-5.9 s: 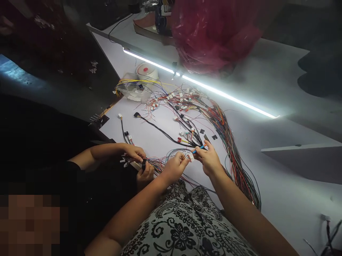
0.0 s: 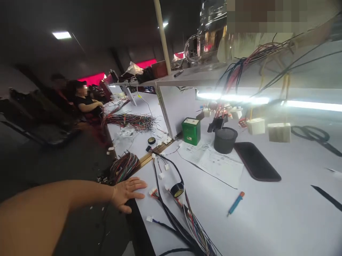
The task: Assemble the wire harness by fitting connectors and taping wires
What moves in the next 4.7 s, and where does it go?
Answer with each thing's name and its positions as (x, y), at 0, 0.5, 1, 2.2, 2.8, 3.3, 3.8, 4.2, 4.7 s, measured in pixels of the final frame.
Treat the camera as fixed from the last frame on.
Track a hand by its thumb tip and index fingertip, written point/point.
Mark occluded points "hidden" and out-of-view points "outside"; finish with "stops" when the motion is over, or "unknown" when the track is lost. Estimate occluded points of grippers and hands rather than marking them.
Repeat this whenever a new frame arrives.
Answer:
black tape roll: (177, 190) (177, 190) (177, 190) (170, 208) (171, 217) (183, 208) (203, 210) (191, 207) (189, 215)
multicolored wire harness with black taped branches: (200, 245) (200, 245) (200, 245) (184, 245) (189, 251) (193, 253) (196, 248) (196, 246) (196, 243)
left hand: (127, 213)/(143, 198) (125, 211)/(138, 198) (172, 172)/(172, 180) (149, 193)/(157, 196) (155, 197)/(161, 198) (160, 200)/(168, 202) (160, 180)/(169, 183) (180, 210)/(189, 212) (183, 203)/(187, 204)

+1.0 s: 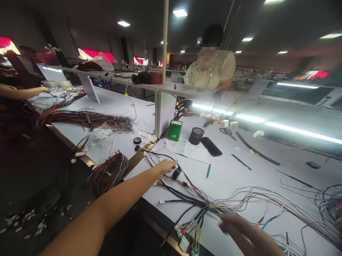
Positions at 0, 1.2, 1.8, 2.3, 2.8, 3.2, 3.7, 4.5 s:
black tape roll: (176, 173) (188, 183) (190, 190) (192, 183) (202, 181) (193, 183) (195, 187) (202, 194)
left hand: (179, 162)/(176, 169) (189, 169)/(190, 172) (193, 170)/(194, 171) (199, 169)/(200, 171) (188, 162)/(190, 164) (202, 177)/(205, 179) (201, 174)/(200, 176) (202, 173)/(201, 176)

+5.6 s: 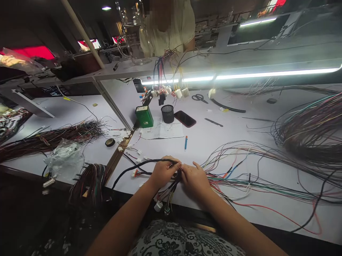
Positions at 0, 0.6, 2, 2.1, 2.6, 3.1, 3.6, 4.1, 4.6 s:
black tape roll: (180, 173) (190, 169) hidden hidden (191, 169) (191, 168) (198, 171) (205, 174) (214, 177)
multicolored wire harness with black taped branches: (182, 176) (185, 176) (181, 179) (182, 180) (183, 175) (185, 174) (184, 174) (183, 175) (181, 184)
left hand: (181, 165)/(183, 167) (179, 167)/(182, 169) (184, 159)/(183, 162) (183, 159)/(183, 163) (176, 159)/(180, 163) (187, 169)/(183, 167) (184, 169)/(182, 168) (177, 164)/(177, 163) (134, 192)/(136, 181)
right hand: (183, 172)/(179, 169) (188, 170)/(183, 163) (184, 179)/(177, 174) (185, 180)/(177, 172) (193, 171)/(188, 164) (196, 170)/(185, 162) (188, 167)/(188, 169) (213, 160)/(200, 151) (183, 184)/(181, 181)

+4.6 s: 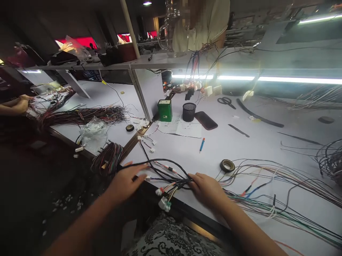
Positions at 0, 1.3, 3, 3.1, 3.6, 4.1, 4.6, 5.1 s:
multicolored wire harness with black taped branches: (190, 181) (203, 189) (200, 188) (200, 187) (202, 189) (199, 184) (202, 189) (209, 185)
left hand: (146, 174)/(148, 165) (186, 181)/(196, 184) (197, 155)/(201, 165) (194, 149)/(197, 162) (190, 153)/(197, 158) (194, 151)/(199, 152) (200, 203)/(209, 179) (204, 186)/(215, 179)
right hand: (192, 182)/(190, 179) (204, 193)/(201, 191) (189, 192)/(190, 193) unknown

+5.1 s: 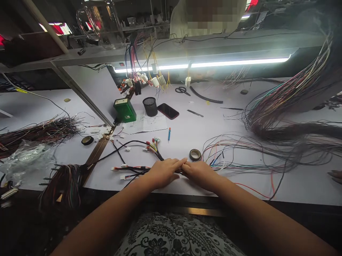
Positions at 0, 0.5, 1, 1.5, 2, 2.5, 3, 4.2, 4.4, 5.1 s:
multicolored wire harness with black taped branches: (179, 170) (177, 167) (165, 159) (165, 161) (165, 161) (165, 162) (166, 161) (164, 160) (163, 161) (154, 161)
left hand: (175, 173)/(183, 162) (172, 169)/(171, 168) (161, 163)/(153, 163) (161, 163)/(157, 162) (161, 164)/(156, 163) (162, 167)/(154, 163) (162, 164)/(155, 162) (162, 162)/(154, 161) (161, 163)/(155, 160) (140, 154)/(145, 156)
right hand: (186, 174)/(183, 171) (186, 166)/(183, 151) (237, 149)/(238, 152) (192, 168)/(190, 168) (186, 164)/(185, 167) (192, 161)/(190, 163) (194, 163)/(193, 164) (211, 157)/(210, 160) (213, 163)/(209, 164) (208, 167)/(205, 164)

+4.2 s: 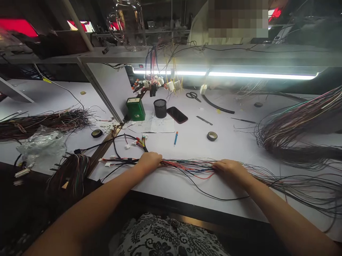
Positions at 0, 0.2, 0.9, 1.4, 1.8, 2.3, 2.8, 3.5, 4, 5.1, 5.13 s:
multicolored wire harness with black taped branches: (169, 163) (167, 164) (158, 163) (157, 170) (157, 167) (159, 175) (157, 174) (158, 175) (161, 176) (164, 175) (164, 175)
left hand: (167, 165)/(158, 163) (166, 166)/(159, 162) (146, 154)/(150, 156) (147, 166)/(145, 167) (147, 163)/(143, 165) (150, 170)/(149, 170) (152, 176)/(147, 178) (151, 177)/(151, 171) (156, 180)/(147, 171) (165, 180)/(158, 174) (164, 180)/(157, 175)
right hand: (218, 168)/(215, 170) (219, 174)/(214, 174) (213, 177)/(210, 174) (213, 178)/(212, 174) (214, 180)/(216, 178) (160, 181)/(162, 169) (168, 174)/(160, 171) (163, 179)/(164, 182) (164, 183)/(162, 174) (167, 178)/(167, 173) (167, 179)/(167, 174)

